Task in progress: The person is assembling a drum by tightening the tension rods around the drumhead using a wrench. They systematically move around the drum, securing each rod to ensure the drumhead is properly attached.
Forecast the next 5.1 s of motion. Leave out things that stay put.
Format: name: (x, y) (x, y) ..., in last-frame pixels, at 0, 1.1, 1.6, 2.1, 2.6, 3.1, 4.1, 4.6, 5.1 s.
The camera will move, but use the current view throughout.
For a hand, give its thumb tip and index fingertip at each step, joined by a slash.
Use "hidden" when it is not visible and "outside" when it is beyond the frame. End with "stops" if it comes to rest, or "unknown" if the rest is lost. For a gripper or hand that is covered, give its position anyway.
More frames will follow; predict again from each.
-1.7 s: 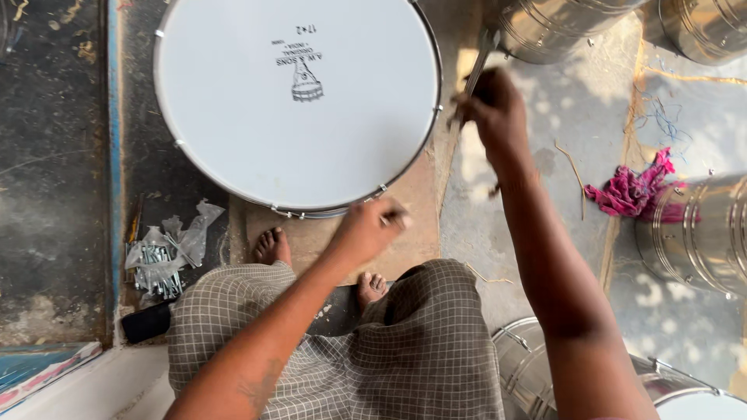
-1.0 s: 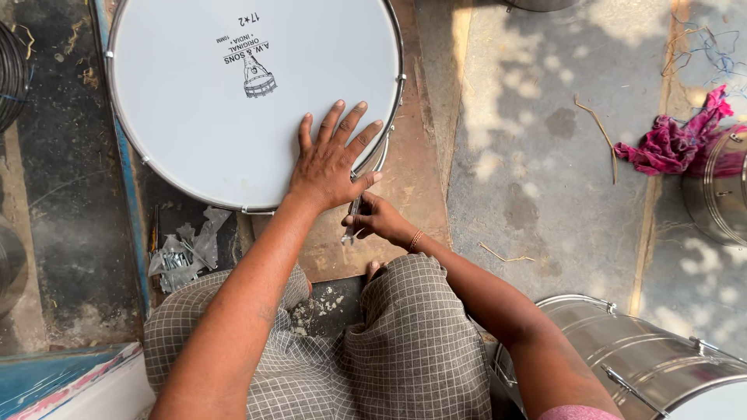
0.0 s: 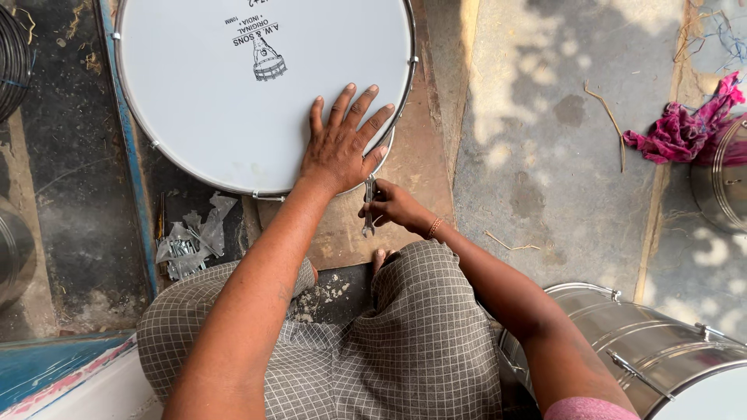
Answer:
small steel wrench: (369, 208) (369, 199) (362, 194) (403, 153) (360, 194) (400, 158) (418, 149) (374, 201) (375, 184)
left hand: (384, 150)/(390, 108) (388, 136)/(393, 91) (389, 135)/(394, 91) (388, 138)/(393, 93) (387, 134)/(391, 90) (389, 137)/(393, 92) (384, 140)/(388, 97) (380, 136)/(384, 93) (384, 134)/(387, 90)
right hand: (367, 202)/(367, 199) (363, 195)/(368, 189) (362, 183)/(363, 175) (406, 152)/(411, 158) (359, 190)/(358, 184) (400, 156)/(409, 163) (414, 147)/(417, 159) (372, 204)/(373, 204) (371, 180)/(364, 184)

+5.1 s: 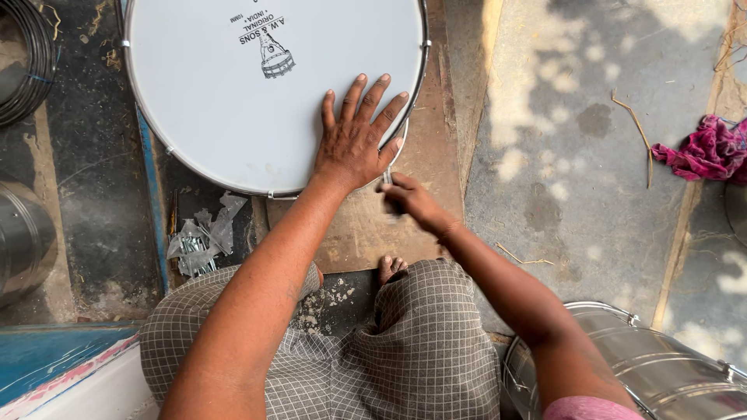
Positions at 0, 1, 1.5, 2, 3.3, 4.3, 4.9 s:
small steel wrench: (390, 189) (385, 203) (391, 191) (408, 199) (356, 197) (375, 201) (413, 207)
right hand: (386, 186)/(379, 189) (381, 204)/(380, 199) (387, 193)/(386, 203) (407, 202)/(410, 205) (358, 184)/(355, 182) (365, 178)/(359, 178) (408, 202)/(398, 204)

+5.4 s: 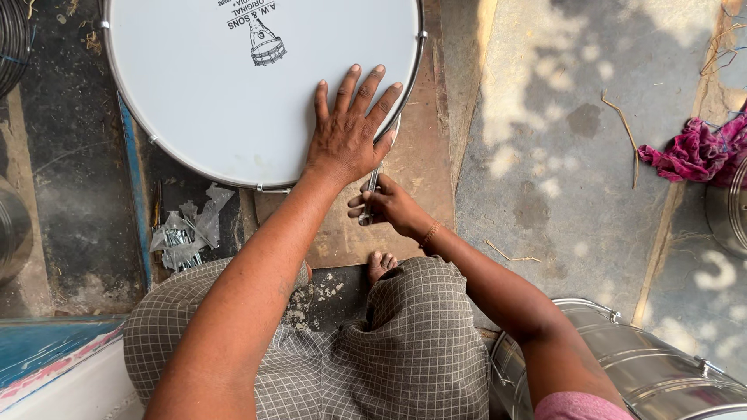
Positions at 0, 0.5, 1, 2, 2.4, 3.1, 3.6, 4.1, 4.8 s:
steel drum with white printed drumhead: (264, 52) (264, 52) (264, 52) (264, 52) (264, 52) (264, 52) (264, 52) (312, 80) (310, 110)
small steel wrench: (370, 196) (381, 192) (403, 172) (457, 212) (405, 215) (410, 166) (467, 164) (438, 146) (481, 77)
left hand: (391, 135)/(397, 88) (392, 135)/(396, 89) (393, 135)/(398, 86) (250, 146)/(248, 136) (345, 176)/(337, 148) (355, 170)/(389, 139) (274, 93)/(246, 60) (227, 123)/(221, 126) (327, 231)/(324, 251)
right hand: (370, 190)/(365, 191) (373, 174)/(368, 179) (398, 172)/(396, 181) (455, 211)/(456, 209) (402, 214)/(406, 213) (410, 169)/(416, 176) (463, 168)/(464, 172) (419, 148)/(432, 160) (474, 87)/(482, 85)

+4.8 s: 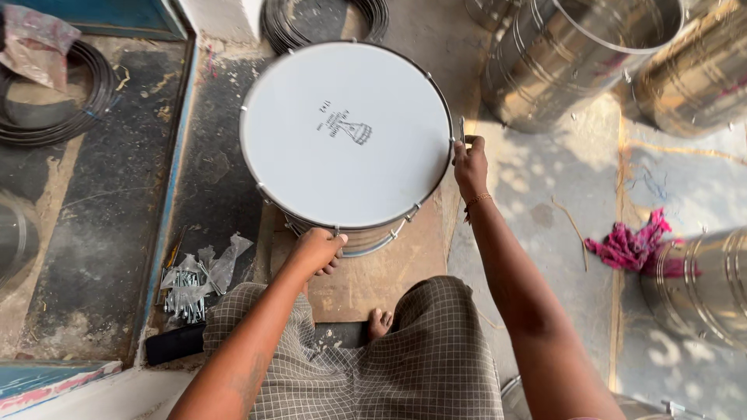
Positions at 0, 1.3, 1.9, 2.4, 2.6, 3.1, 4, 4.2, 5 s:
steel drum with white printed drumhead: (347, 140) (332, 116) stops
small steel wrench: (462, 140) (375, 236) (373, 244) (408, 225) (416, 200) (385, 242) (405, 240) (384, 237) (420, 225)
left hand: (344, 237)/(337, 256) (425, 182)/(430, 148) (424, 181)/(428, 148) (420, 181)/(426, 148) stops
right hand: (458, 145)/(462, 146) (379, 225)/(372, 227) (381, 227)/(372, 229) (407, 224)/(401, 226) (413, 205)/(416, 210) (384, 239)/(388, 239) (403, 235)/(405, 238) (383, 227)/(383, 227) (423, 224)/(422, 231)

